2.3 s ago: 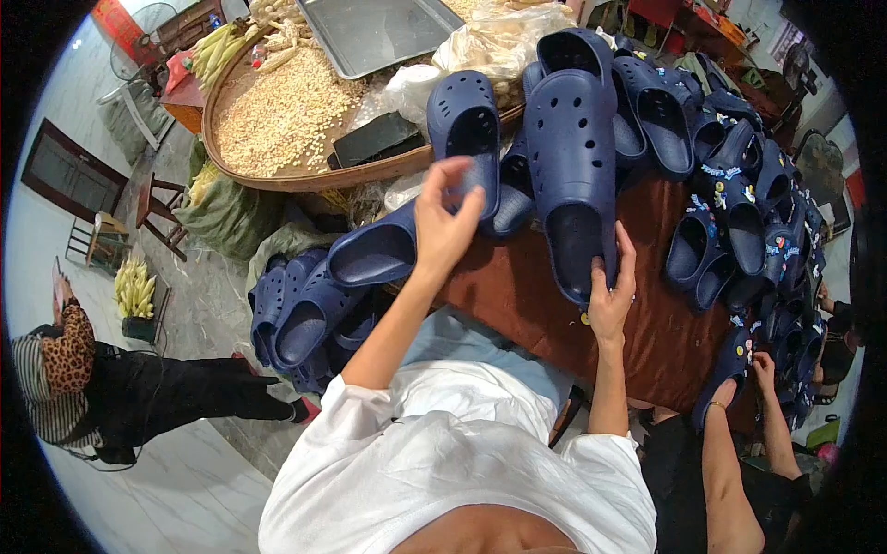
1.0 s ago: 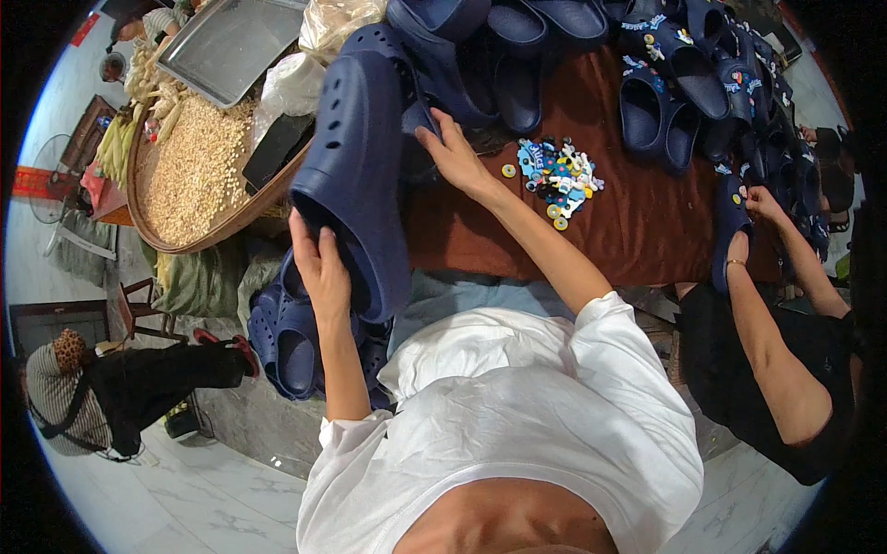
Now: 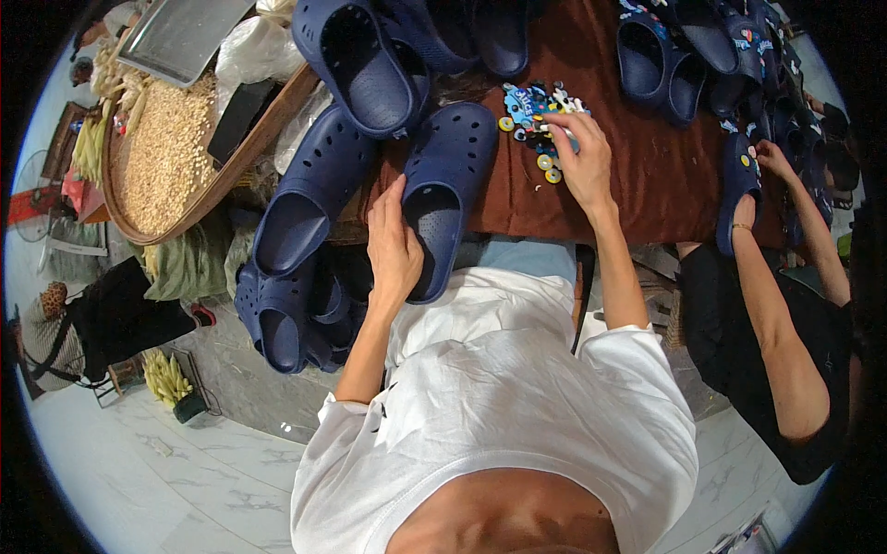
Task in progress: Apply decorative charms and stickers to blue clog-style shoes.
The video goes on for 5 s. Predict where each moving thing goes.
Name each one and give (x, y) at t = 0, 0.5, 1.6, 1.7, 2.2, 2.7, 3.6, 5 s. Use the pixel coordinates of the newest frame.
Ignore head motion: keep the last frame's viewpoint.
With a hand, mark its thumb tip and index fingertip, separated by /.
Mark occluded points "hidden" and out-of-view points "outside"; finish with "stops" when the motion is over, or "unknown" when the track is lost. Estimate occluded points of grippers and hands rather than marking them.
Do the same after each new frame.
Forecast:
round yellow charm: (553, 176) (553, 175) (482, 168) (481, 166) (482, 169) stops
left hand: (401, 228)/(402, 178) (416, 215)/(407, 181) (478, 189)/(476, 186) (478, 191)/(479, 187) (476, 194)/(479, 188) (476, 194)/(478, 184) (476, 195)/(481, 189) (484, 190)/(477, 178)
right hand: (553, 130)/(550, 119) (552, 184)/(562, 174) (490, 178)/(491, 167) (489, 175)/(488, 163) (489, 176)/(483, 162) (488, 181)/(488, 164) (488, 178)/(483, 160) (501, 192)/(496, 172)

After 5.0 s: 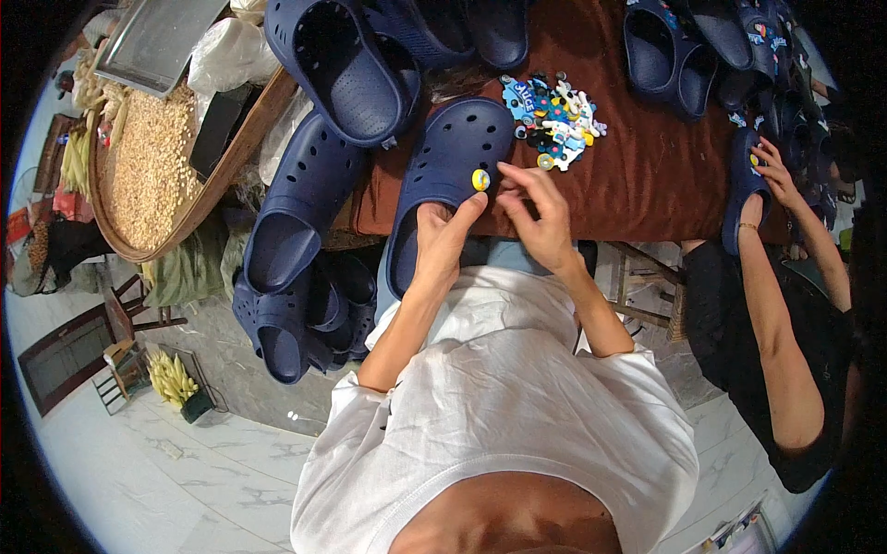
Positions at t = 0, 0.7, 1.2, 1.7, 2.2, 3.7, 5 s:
round yellow charm: (481, 180) (480, 178) (480, 176) (474, 189) stops
light blue heart charm: hidden hidden hidden hidden hidden (493, 169) (510, 154)
left hand: (483, 197)/(475, 182) (484, 188)/(462, 162) (486, 179)/(459, 157) (474, 188)/(447, 167) (475, 191)/(448, 168) stops
right hand: (501, 197)/(496, 176) (559, 158)/(564, 145) (554, 164)/(559, 153) (574, 180)/(581, 172) (572, 169)/(581, 159) (513, 183)/(512, 172) (511, 165)/(519, 150)

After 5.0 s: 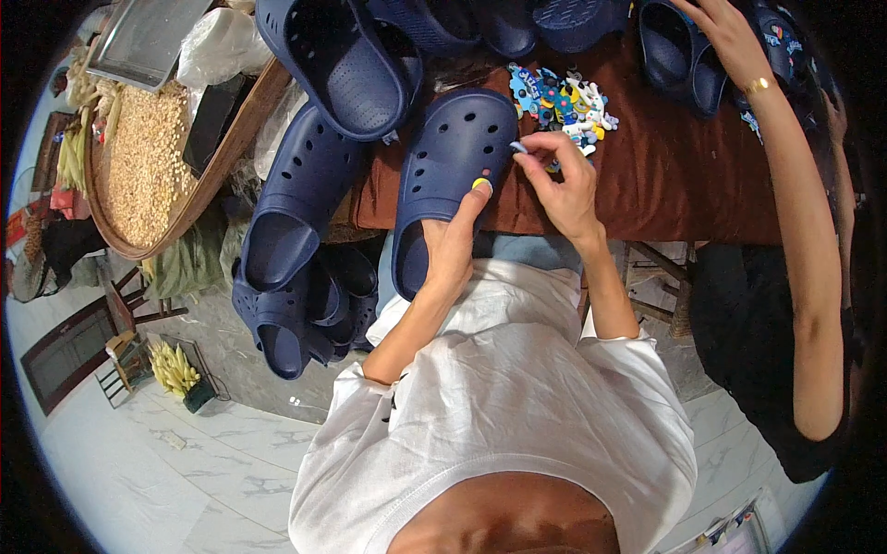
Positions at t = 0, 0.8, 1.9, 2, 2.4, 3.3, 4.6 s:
navy blue clog: (449, 180) (448, 184) (453, 186) (452, 183) (458, 187) (457, 187) (454, 200)
round yellow charm: (482, 186) (488, 188) (487, 187) (486, 185) (487, 199) (495, 198) (486, 211)
light blue heart charm: (518, 147) (492, 176) (492, 173) (492, 170) (490, 179) (498, 179) (488, 193)
teal and pink round charm: hidden hidden hidden hidden (529, 146) (511, 158) (495, 174)
left hand: (485, 188)/(454, 161) (490, 192)/(465, 165) (489, 190)/(471, 163) (489, 189)/(470, 161) (478, 197)/(464, 176) (487, 200)/(484, 183) (474, 219)/(477, 213)
right hand: (520, 158)/(527, 143) (506, 175)/(500, 166) (505, 174)/(501, 168) (504, 174)/(499, 165) (533, 149)/(532, 137) (521, 154)/(517, 147) (533, 163)/(530, 155)

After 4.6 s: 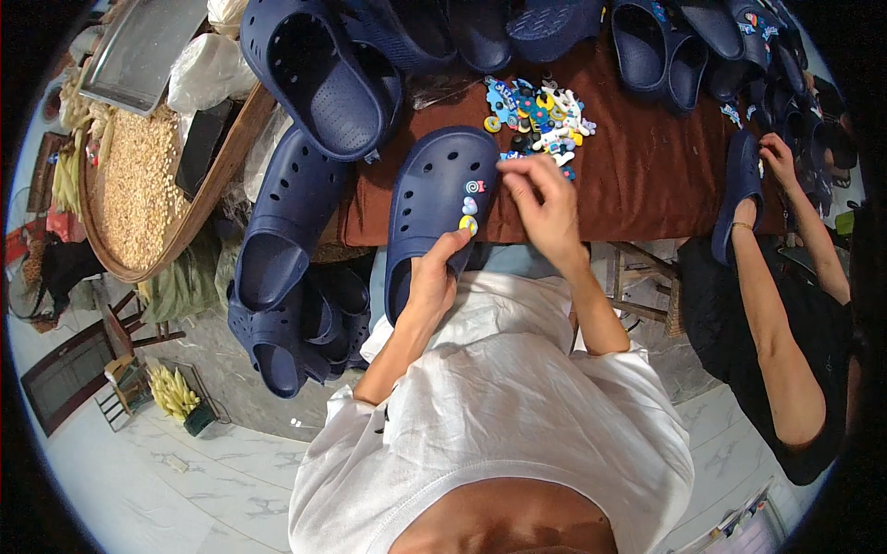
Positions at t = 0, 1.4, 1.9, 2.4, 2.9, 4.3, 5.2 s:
navy blue clog: (437, 215) (439, 232) (444, 234) (442, 235) (453, 220) (436, 236) (437, 239)
round yellow charm: (468, 224) (486, 237) (492, 249) (491, 260) (482, 245) (491, 254) (501, 258)
light blue heart charm: (470, 206) (489, 218) (495, 229) (496, 240) (491, 226) (495, 235) (505, 237)
teal and pink round charm: (475, 187) (496, 201) (502, 212) (505, 223) (503, 210) (504, 219) (512, 222)
green round charm: hidden (499, 183) (506, 193) (511, 205) (508, 193) (514, 202) (521, 205)
yellow donut charm: (492, 125) (492, 125) (492, 125) (492, 125) (492, 125) (507, 186) (514, 188)
left hand: (458, 233)/(460, 226) (479, 247)/(481, 245) (486, 259)/(485, 249) (483, 278)/(479, 244) (443, 237)/(460, 201) (476, 262)/(470, 241) (493, 268)/(489, 245)
right hand: (512, 174)/(508, 167) (506, 177)/(506, 168) (509, 190)/(510, 155) (509, 206)/(512, 157) (514, 192)/(514, 146) (514, 187)/(513, 175) (522, 186)/(520, 172)

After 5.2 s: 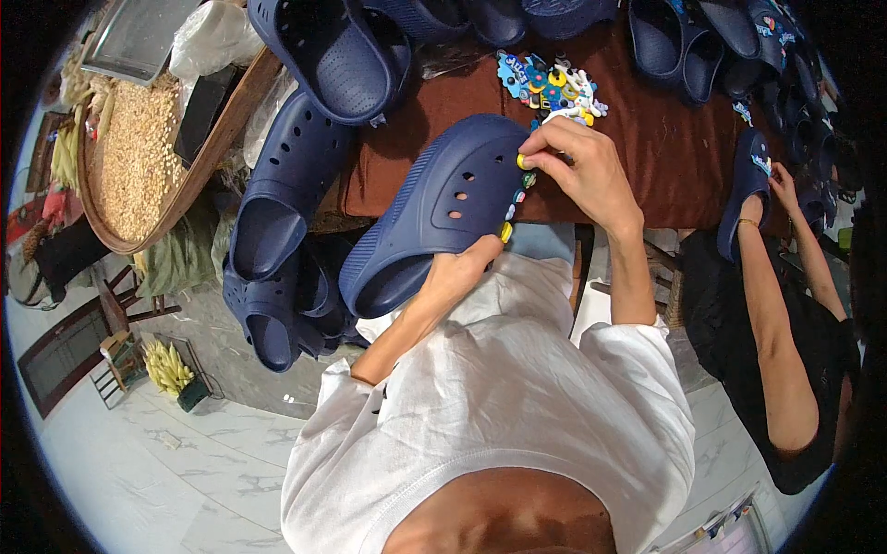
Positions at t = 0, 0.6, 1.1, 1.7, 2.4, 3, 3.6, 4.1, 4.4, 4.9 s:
round yellow charm: (506, 233) (498, 235) (495, 227) (493, 227) (492, 231) (491, 234) (496, 239) (497, 246) (498, 248) (485, 246)
light blue heart charm: (511, 212) (507, 215) (502, 207) (503, 212) (503, 214) (500, 216) (507, 222) (508, 229) (509, 233) (500, 231)
teal and pink round charm: (520, 197) (517, 200) (514, 192) (517, 198) (516, 199) (514, 202) (521, 209) (522, 217) (523, 221) (516, 223)
green round charm: (529, 180) (530, 183) (525, 176) (529, 182) (529, 183) (525, 185) (533, 195) (537, 205) (538, 210) (532, 211)
yellow donut charm: (524, 161) (521, 160) (514, 147) (511, 156) (511, 160) (506, 162) (521, 171) (530, 184) stops
teal and pink round charm: hidden hidden hidden hidden hidden hidden (505, 157) (509, 170) (515, 176) (506, 172)
left hand: (498, 243)/(494, 219) (483, 239)/(479, 214) (469, 225)/(470, 202) (468, 223)/(472, 205) (469, 226)/(469, 203) (465, 228)/(467, 212) (475, 236)/(476, 217) (482, 245)/(482, 217) (486, 252)/(488, 219) (469, 233)/(469, 208)
right hand: (532, 160)/(531, 146) (532, 160)/(527, 147) (514, 159)/(516, 136) (524, 161)/(509, 141) (526, 157)/(520, 136) (528, 106)/(539, 94) (515, 158)/(514, 148) (517, 171)/(520, 157) (522, 173)/(530, 148) (505, 176)/(513, 151)

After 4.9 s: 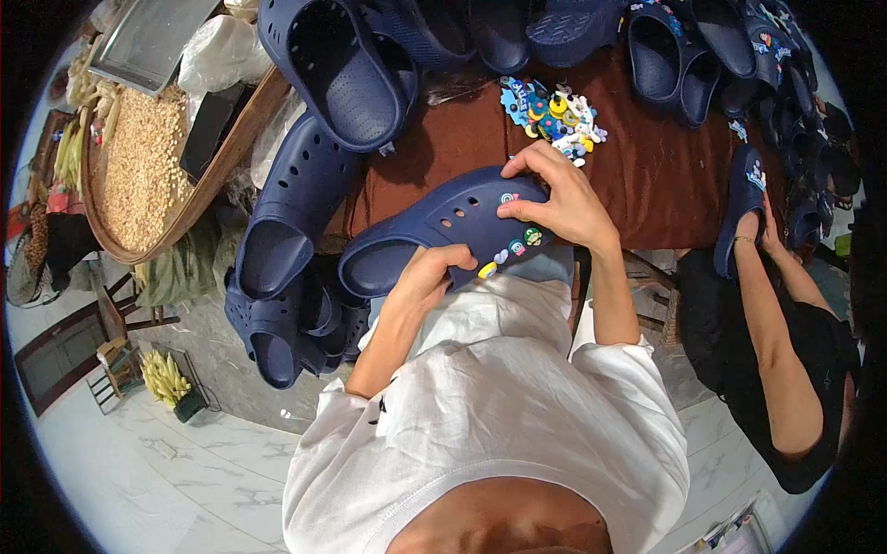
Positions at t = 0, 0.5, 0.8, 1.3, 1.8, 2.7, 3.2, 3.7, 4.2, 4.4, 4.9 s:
navy blue clog: (449, 231) (452, 228) (456, 224) (452, 229) (449, 229) (450, 228) (450, 221) (503, 153) (569, 103) (609, 66) outside
round yellow charm: (486, 270) (484, 264) (490, 265) (492, 273) (492, 274) (492, 277) (493, 269) (519, 213) (606, 132) (662, 24) hidden
light blue heart charm: (502, 256) (499, 253) (505, 253) (508, 261) (507, 264) (509, 265) (508, 258) (532, 191) (615, 107) (661, 11) hidden
teal and pink round charm: (517, 248) (516, 244) (522, 246) (524, 254) (524, 258) hidden hidden (549, 173) (626, 87) outside hidden
green round charm: (532, 237) (533, 234) (538, 235) (540, 248) (541, 251) hidden hidden (562, 151) (631, 62) outside hidden
yellow donut charm: (530, 211) (526, 206) (533, 208) (538, 227) (538, 228) (539, 231) (538, 179) (534, 120) (598, 38) outside hidden
teal and pink round charm: (509, 199) (510, 194) (517, 196) hidden hidden hidden hidden (504, 115) (571, 37) outside hidden
blue Alice lettering charm: (516, 98) (516, 98) (515, 98) (471, 208) (476, 223) (483, 226) (483, 210) (456, 159) (532, 86) (590, 0) hidden
left hand: (472, 258)/(471, 233) (465, 214)/(465, 207) (453, 217)/(458, 210) (444, 214)/(455, 211) (475, 218)/(473, 205) (477, 223)/(474, 203) (457, 212)/(467, 206) (430, 174)/(462, 150) (458, 176)/(514, 158) (454, 185)/(461, 163) (434, 179)/(438, 164)
right hand: (507, 203)/(515, 178) (527, 137)/(534, 129) (521, 106)/(535, 96) (499, 195)/(498, 185) (494, 214)/(497, 205) (501, 233)/(497, 209) (497, 212)/(501, 194) (503, 250)/(530, 204) (529, 208)/(554, 164) (615, 120)/(612, 100) (639, 10)/(624, 14)

